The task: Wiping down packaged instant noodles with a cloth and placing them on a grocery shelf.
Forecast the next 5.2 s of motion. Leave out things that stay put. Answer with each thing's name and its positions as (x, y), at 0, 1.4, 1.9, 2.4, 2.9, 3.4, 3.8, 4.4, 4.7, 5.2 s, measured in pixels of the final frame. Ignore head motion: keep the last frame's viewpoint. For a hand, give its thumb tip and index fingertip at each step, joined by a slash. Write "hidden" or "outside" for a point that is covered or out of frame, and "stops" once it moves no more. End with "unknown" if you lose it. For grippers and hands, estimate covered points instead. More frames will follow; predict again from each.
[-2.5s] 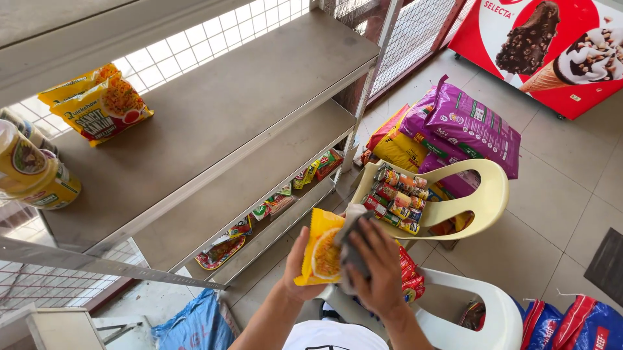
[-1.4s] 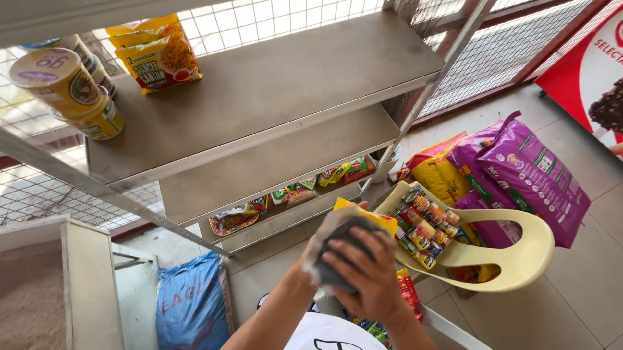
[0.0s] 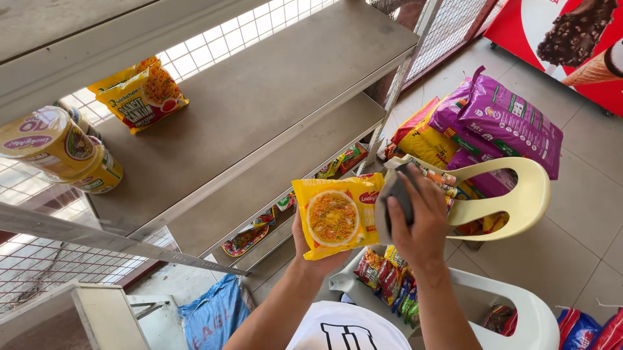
yellow Lucky Me noodle packet: (341, 214) (321, 240) (311, 238) (353, 229) (411, 225) (415, 253) (414, 246) (402, 252) (409, 263) (370, 252)
grey and white wiping cloth: (394, 202) (372, 232) (339, 240) (386, 243) (438, 266) (459, 245) (454, 242) (425, 230) (404, 215) (429, 270)
left hand: (303, 196)/(342, 184) (287, 209)/(334, 207) (294, 212)/(332, 205) (340, 215)/(377, 206) (398, 220)/(422, 201) (401, 229)/(428, 208) (385, 224)/(421, 206) (380, 239)/(398, 219) (399, 261)/(388, 226) (356, 245)/(366, 239)
right hand: (387, 202)/(396, 176) (368, 225)/(386, 201) (327, 251)/(344, 214) (372, 268)/(382, 229) (436, 287)/(435, 244) (457, 267)/(455, 226) (452, 252)/(451, 219) (424, 237)/(426, 209) (426, 245)/(403, 225) (419, 268)/(436, 243)

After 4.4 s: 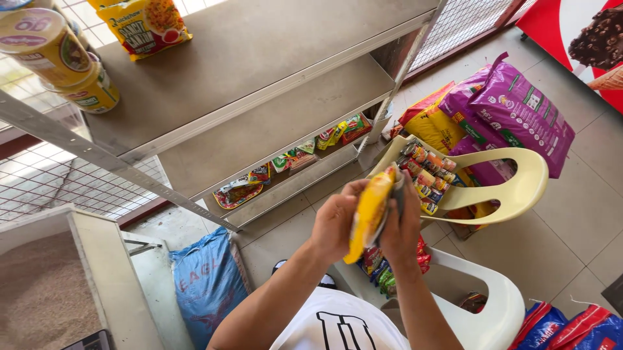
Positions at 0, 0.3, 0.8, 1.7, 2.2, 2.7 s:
yellow Lucky Me noodle packet: (370, 212) (377, 226) (341, 211) (314, 207) (351, 218) (374, 203)
grey and white wiping cloth: (397, 194) (383, 182) (393, 232) (332, 207) (376, 199) (382, 244)
left hand: (350, 195)/(372, 181) (365, 219)/(363, 187) (329, 202)/(341, 199) (295, 179)/(337, 192) (308, 184)/(351, 191) (380, 220)/(346, 161)
right hand: (394, 200)/(402, 175) (398, 212)/(380, 192) (383, 229)/(406, 208) (328, 210)/(346, 187) (378, 210)/(375, 190) (406, 207)/(391, 187)

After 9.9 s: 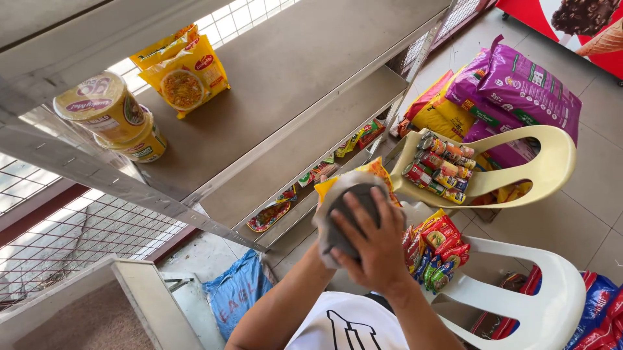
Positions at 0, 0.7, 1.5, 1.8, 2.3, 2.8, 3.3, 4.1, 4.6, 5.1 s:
yellow Quickchow pancit canton packet: (355, 185) (366, 190) (412, 184) (419, 188) (416, 190) (394, 200) (369, 207) (346, 201) (396, 177) (405, 179)
grey and white wiping cloth: (350, 214) (398, 204) (456, 209) (476, 200) (468, 195) (442, 190) (412, 197) (378, 205) (374, 210) (378, 216)
left hand: (322, 181)/(370, 179) (326, 183)/(368, 171) (366, 178)/(422, 163) (366, 178)/(427, 159) (373, 175)/(432, 162) (369, 179)/(408, 174) (350, 173)/(407, 165) (338, 174)/(392, 174) (337, 178)/(387, 180) (344, 178)/(397, 182)
right hand: (340, 241)/(345, 203) (384, 235)/(384, 202) (455, 237)/(448, 203) (476, 210)/(471, 182) (457, 226)/(452, 197) (431, 222)/(428, 188) (392, 236)/(390, 201) (361, 228)/(374, 192) (357, 231)/(367, 195) (358, 239)/(368, 204)

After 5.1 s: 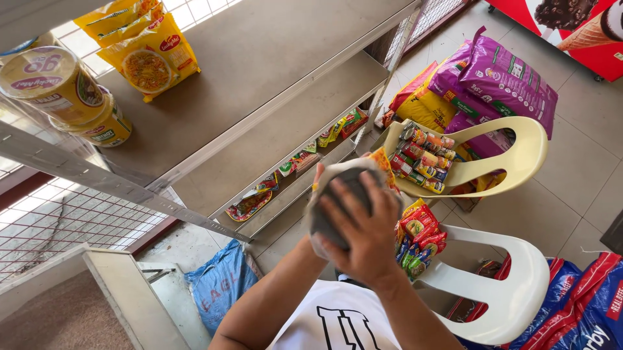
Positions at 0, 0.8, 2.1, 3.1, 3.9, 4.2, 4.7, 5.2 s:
yellow Quickchow pancit canton packet: (375, 169) (369, 177) (380, 177) (347, 167) (307, 176) (303, 169) (320, 155) (326, 149)
grey and white wiping cloth: (343, 204) (387, 204) (400, 226) (365, 214) (337, 158) (330, 167) (338, 169) (328, 180)
left hand: (316, 169)/(367, 172) (328, 167)/(390, 169) (326, 173)/(379, 157) (297, 174)/(343, 155) (266, 161)/(314, 141) (270, 154)/(322, 144) (292, 136)/(341, 139) (302, 133)/(352, 138)
right hand: (323, 227)/(333, 192) (373, 240)/(368, 211) (389, 269)/(377, 240) (359, 256)/(343, 228) (329, 181)/(327, 152) (318, 206)/(313, 174) (317, 209)/(315, 180) (305, 225)/(300, 195)

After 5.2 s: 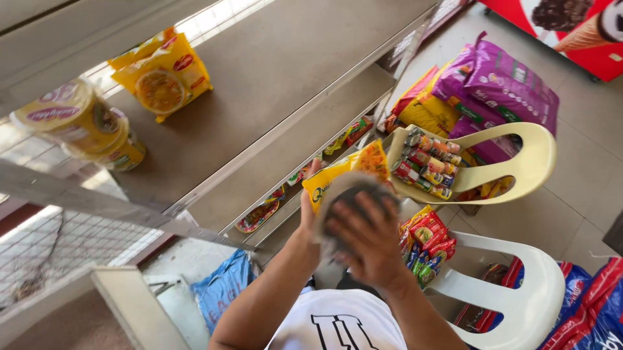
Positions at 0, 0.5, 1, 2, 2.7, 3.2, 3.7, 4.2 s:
yellow Quickchow pancit canton packet: (347, 175) (349, 168) (409, 154) (464, 186) (449, 172) (418, 197) (387, 200) (369, 208)
grey and white wiping cloth: (352, 210) (368, 194) (419, 188) (519, 167) (497, 191) (476, 194) (427, 191) (405, 186)
left hand: (320, 158)/(373, 163) (317, 152)/(373, 164) (368, 144)/(423, 151) (436, 157)/(476, 139) (427, 167)/(462, 165) (407, 172)/(445, 163) (363, 174)/(401, 165) (339, 178)/(382, 173)
right hand: (331, 259)/(324, 227) (343, 240)/(338, 208) (397, 237)/(389, 202) (515, 178)/(508, 146) (490, 228)/(475, 195) (470, 216)/(461, 183) (424, 205)/(417, 177) (398, 197)/(398, 169)

